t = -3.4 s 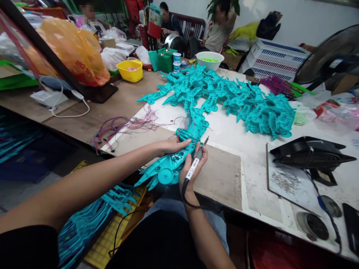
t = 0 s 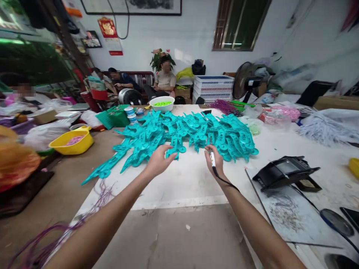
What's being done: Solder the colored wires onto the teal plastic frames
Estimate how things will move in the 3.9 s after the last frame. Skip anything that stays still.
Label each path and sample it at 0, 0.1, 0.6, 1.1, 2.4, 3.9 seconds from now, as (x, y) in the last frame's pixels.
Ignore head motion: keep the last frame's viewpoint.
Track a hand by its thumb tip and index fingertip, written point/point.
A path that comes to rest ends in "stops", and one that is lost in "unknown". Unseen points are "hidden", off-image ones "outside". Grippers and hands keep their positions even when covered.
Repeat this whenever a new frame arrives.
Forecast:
white soldering iron: (213, 159) (217, 148) (206, 140) (223, 144) (222, 145) (260, 160)
left hand: (174, 151)/(172, 147) (187, 141)/(184, 141) (197, 131)/(199, 138) (199, 151)/(199, 152) unknown
right hand: (204, 151)/(205, 147) (210, 141)/(212, 137) (201, 135)/(205, 131) (220, 142)/(223, 135) (222, 143)/(222, 135) (253, 147)/(253, 142)

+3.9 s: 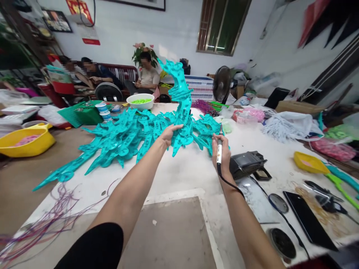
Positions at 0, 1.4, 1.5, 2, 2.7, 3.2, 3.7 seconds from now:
white soldering iron: (219, 152) (194, 263) (201, 252) (210, 228) (194, 232) (210, 234) (212, 229)
teal plastic frame: (182, 105) (186, 221) (191, 212) (206, 200) (214, 198) stops
teal plastic frame: (182, 99) (158, 225) (159, 224) (187, 210) (188, 202) (193, 198) (196, 196)
teal plastic frame: (181, 93) (158, 209) (159, 209) (185, 197) (163, 196) (172, 197) (172, 197)
left hand: (184, 127)/(185, 127) outside/(138, 245) outside/(142, 244) (173, 245)/(171, 229) (157, 239)/(160, 225) (175, 174)/(172, 171) (196, 139)/(194, 139)
right hand: (214, 142)/(216, 137) (190, 245)/(186, 228) (197, 237)/(194, 219) (203, 214)/(201, 204) (186, 221)/(185, 208) (197, 222)/(196, 209) (201, 222)/(200, 209)

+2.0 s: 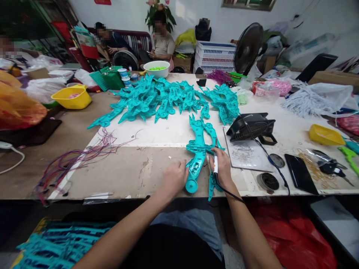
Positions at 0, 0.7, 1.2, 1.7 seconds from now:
white soldering iron: (216, 164) (203, 164) (215, 167) (217, 165)
teal plastic frame: (215, 152) (222, 150) stops
teal plastic frame: (199, 151) (200, 146) (205, 145) (207, 145)
teal plastic frame: (198, 146) (180, 144) (187, 146) (187, 146)
left hand: (187, 168)/(186, 162) (176, 164)/(178, 159) (191, 127)/(188, 126) (212, 104)/(210, 105)
right hand: (211, 155)/(211, 149) (198, 158)/(197, 150) (206, 159)/(206, 151) (209, 162)/(209, 153)

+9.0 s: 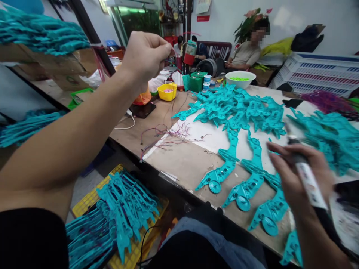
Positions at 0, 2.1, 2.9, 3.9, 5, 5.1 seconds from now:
white soldering iron: hidden (203, 144) (197, 145) (218, 137) (193, 141) (192, 141)

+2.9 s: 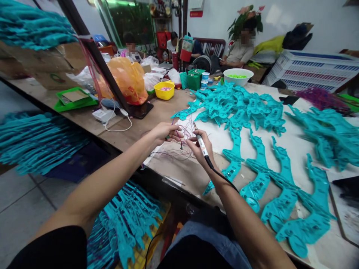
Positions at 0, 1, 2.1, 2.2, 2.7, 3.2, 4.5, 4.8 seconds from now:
white soldering iron: (203, 147) (226, 138) (197, 143) (197, 143) (264, 158) (328, 204) (342, 218) (293, 187)
thin red and blue wire: hidden hidden hidden (171, 96) (207, 84) (267, 113) (247, 192) (231, 158)
left hand: (180, 126)/(181, 130) (174, 154)/(179, 153) unknown
right hand: (187, 141)/(193, 132) (208, 130)/(218, 125) (187, 140)/(190, 131) (188, 141)/(191, 134) (248, 135)/(253, 132) (274, 182)/(279, 167) (291, 195)/(287, 188) unknown

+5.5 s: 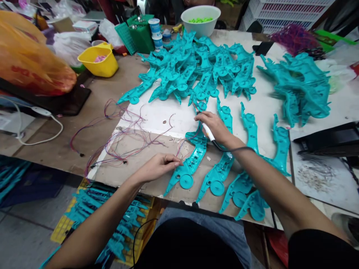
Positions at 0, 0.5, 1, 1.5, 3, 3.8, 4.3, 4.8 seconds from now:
white soldering iron: (208, 132) (214, 162) (208, 171) (243, 209) (240, 205) (250, 207) (209, 168) (229, 184)
left hand: (181, 165)/(183, 166) (181, 165)/(183, 168) (189, 161)/(186, 165) (185, 163)/(186, 166) (186, 163)/(185, 166) (186, 163)/(186, 166) (186, 162)/(185, 166) (193, 161)/(189, 163)
right hand: (203, 125)/(196, 121) (194, 152)/(196, 144) (192, 159)/(190, 152) (213, 182)/(208, 178) (210, 181)/(206, 176) (218, 177)/(213, 170) (190, 154)/(187, 143) (212, 163)/(210, 152)

